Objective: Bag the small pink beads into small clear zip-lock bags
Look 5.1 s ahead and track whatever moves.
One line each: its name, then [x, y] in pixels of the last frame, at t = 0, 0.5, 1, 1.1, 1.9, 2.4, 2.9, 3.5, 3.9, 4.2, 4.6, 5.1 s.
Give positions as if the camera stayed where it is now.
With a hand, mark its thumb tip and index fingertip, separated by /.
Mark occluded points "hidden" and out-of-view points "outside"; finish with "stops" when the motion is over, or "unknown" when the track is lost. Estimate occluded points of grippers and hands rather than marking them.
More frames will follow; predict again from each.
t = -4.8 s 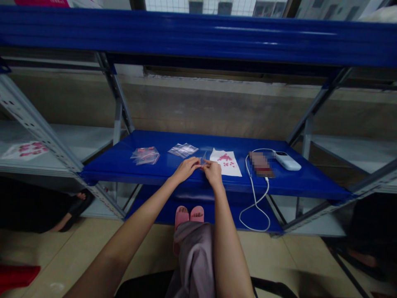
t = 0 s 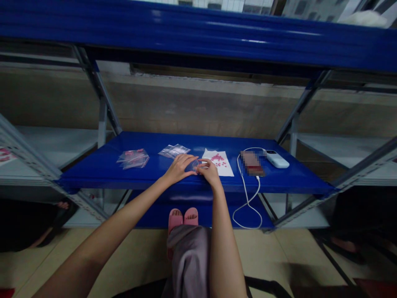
small clear zip-lock bag: [197, 166] [197, 168] [195, 167] [195, 166] [194, 165] [192, 162] stops
right hand: [195, 168]/[198, 161] [194, 174]/[194, 165] [216, 163]/[215, 160] [220, 166]/[220, 162] [214, 159]/[213, 159] [198, 156]/[197, 157] [215, 156]/[213, 155] [222, 166]/[222, 165] [196, 159]/[195, 160] [208, 154]/[205, 154] [221, 165]/[219, 164] [202, 156]/[201, 157]

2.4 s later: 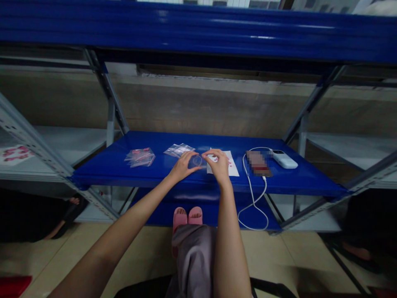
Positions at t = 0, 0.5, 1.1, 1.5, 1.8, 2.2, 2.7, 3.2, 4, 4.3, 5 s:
right hand: [203, 155]/[202, 156] [221, 156]/[219, 154] [228, 165]/[228, 165] [202, 158]/[200, 160] [213, 153]/[211, 153] [226, 165]/[225, 164] [208, 155]/[206, 156] [217, 154]/[215, 155] [218, 154]/[217, 155] [197, 158]/[195, 159] [234, 165]/[233, 165]

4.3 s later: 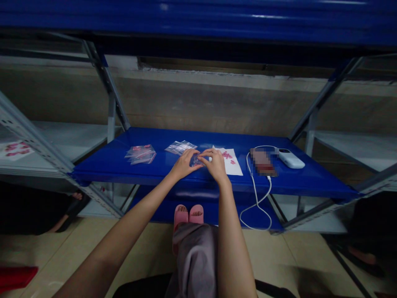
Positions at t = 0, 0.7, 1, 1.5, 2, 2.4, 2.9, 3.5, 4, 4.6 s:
right hand: [199, 156]/[197, 156] [237, 164]/[236, 164] [237, 163]/[235, 162] [217, 152]/[215, 154] [223, 153]/[222, 152] [231, 163]/[228, 163] [200, 155]/[198, 152] [237, 162]/[236, 159] [236, 163]/[235, 161] [233, 154]/[232, 153]

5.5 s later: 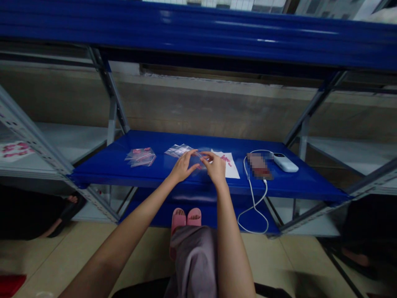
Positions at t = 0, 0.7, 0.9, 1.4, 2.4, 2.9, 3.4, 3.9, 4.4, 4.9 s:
small clear zip-lock bag: [197, 161] [200, 162] [200, 163] [200, 165] [199, 169] [194, 169] [192, 171] [191, 171] [173, 165] [141, 155]
left hand: [199, 164]/[197, 151] [197, 155]/[197, 156] [197, 154]/[197, 156] [198, 155]/[197, 156] [200, 159]/[199, 161] [196, 158]/[195, 162] [196, 160]/[194, 163] [193, 158]/[193, 165] [177, 152]/[177, 155] [136, 156]/[144, 152]
right hand: [202, 158]/[200, 153] [205, 155]/[204, 152] [204, 155]/[203, 153] [203, 157]/[202, 156] [201, 160]/[200, 159] [198, 161]/[198, 162] [195, 163]/[196, 164] [198, 163]/[198, 168] [190, 167]/[190, 162] [188, 169]/[184, 167]

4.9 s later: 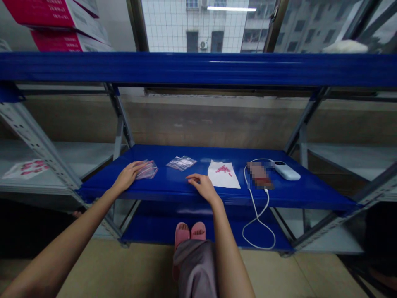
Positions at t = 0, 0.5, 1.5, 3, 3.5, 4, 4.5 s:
small clear zip-lock bag: [145, 168] [135, 152] [145, 168] stops
left hand: [141, 169]/[148, 165] [129, 154]/[134, 150] [234, 248]/[235, 249] [232, 245]/[227, 234] [239, 253]/[232, 244] [180, 170]/[186, 165] [180, 172]/[183, 171]
right hand: [189, 180]/[186, 178] [192, 181]/[188, 179] [182, 186]/[182, 179] stops

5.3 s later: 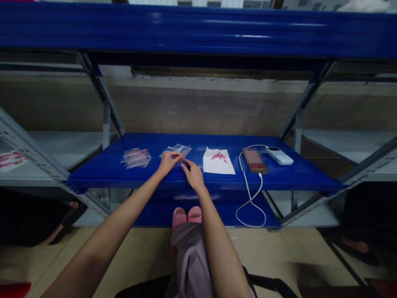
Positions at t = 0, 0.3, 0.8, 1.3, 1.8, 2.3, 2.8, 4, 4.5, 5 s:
small clear zip-lock bag: [182, 154] [193, 156] [192, 162] [191, 157] [192, 157] [190, 160] [190, 164] [194, 164] stops
left hand: [182, 156]/[183, 156] [187, 161]/[188, 162] [188, 162]/[188, 164] [187, 162]/[187, 164] [189, 166]/[187, 168] [188, 168]/[187, 172] [189, 171]/[191, 168] [195, 171]/[199, 158] [194, 171]/[198, 160] [193, 168]/[196, 157]
right hand: [182, 164]/[182, 160] [188, 160]/[187, 163] [191, 162]/[187, 165] [190, 162]/[192, 157] [193, 163]/[191, 157] [192, 163]/[190, 156] [190, 163]/[188, 159] [193, 161]/[191, 158] [192, 162]/[190, 161] [193, 163]/[191, 157]

